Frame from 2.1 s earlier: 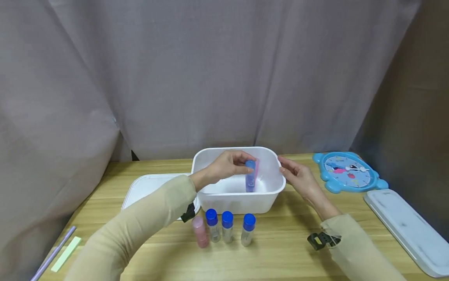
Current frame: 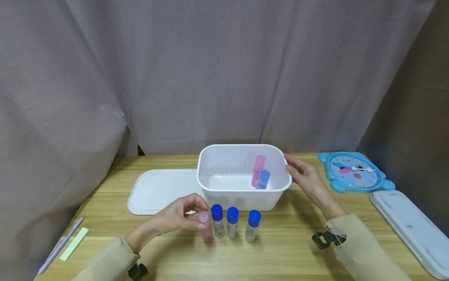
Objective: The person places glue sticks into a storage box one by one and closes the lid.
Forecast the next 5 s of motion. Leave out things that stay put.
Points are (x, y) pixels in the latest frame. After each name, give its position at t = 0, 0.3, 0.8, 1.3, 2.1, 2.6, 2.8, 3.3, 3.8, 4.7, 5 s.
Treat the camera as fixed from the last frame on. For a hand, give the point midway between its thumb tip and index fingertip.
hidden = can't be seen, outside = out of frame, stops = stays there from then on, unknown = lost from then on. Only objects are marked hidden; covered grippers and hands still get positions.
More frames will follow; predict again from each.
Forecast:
pink glue stick: (206, 227) (204, 226) (194, 172) (234, 162) (244, 169) (249, 164) stops
clear glue stick with blue cap: (218, 221) (218, 221) (218, 221) (218, 221) (218, 221) (218, 221) (218, 221) (219, 221) (219, 222) (227, 167) (238, 166)
left hand: (213, 217) (212, 216) (198, 155) (241, 150) (254, 161) (245, 156) (234, 176) (227, 209) (229, 213) (233, 148) (246, 151)

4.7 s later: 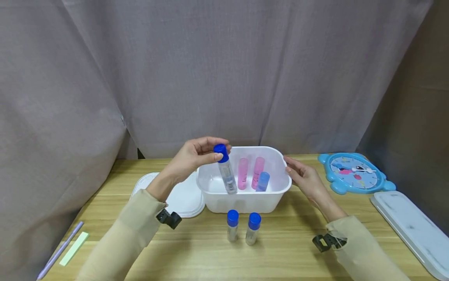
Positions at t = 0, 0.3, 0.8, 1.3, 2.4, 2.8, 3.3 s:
clear glue stick with blue cap: (226, 169) (237, 168) (244, 179) stops
clear glue stick with blue cap: (232, 226) (232, 226) (232, 226) (232, 226) (233, 225) (223, 203) (220, 162)
left hand: (232, 151) (245, 154) (256, 172) (255, 174) (244, 218) (234, 182) (230, 148)

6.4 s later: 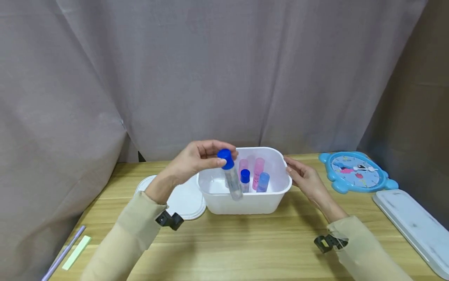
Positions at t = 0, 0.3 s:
clear glue stick with blue cap: (231, 175) (224, 169)

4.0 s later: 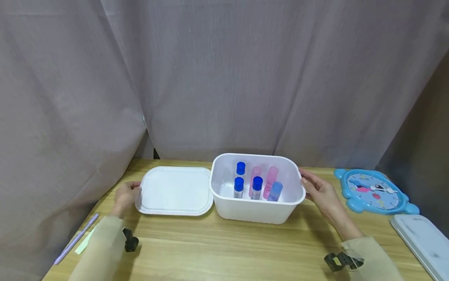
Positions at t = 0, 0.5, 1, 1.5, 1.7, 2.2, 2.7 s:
white storage box lid: (175, 190) (168, 170) (180, 178) (193, 168) (200, 157) (248, 166) (257, 172)
left hand: (149, 186) (143, 176) (153, 167) (160, 159) (166, 154) (204, 157) (220, 167)
right hand: (308, 173) (301, 166) (227, 184) (247, 180) (265, 171) (304, 160) (306, 168)

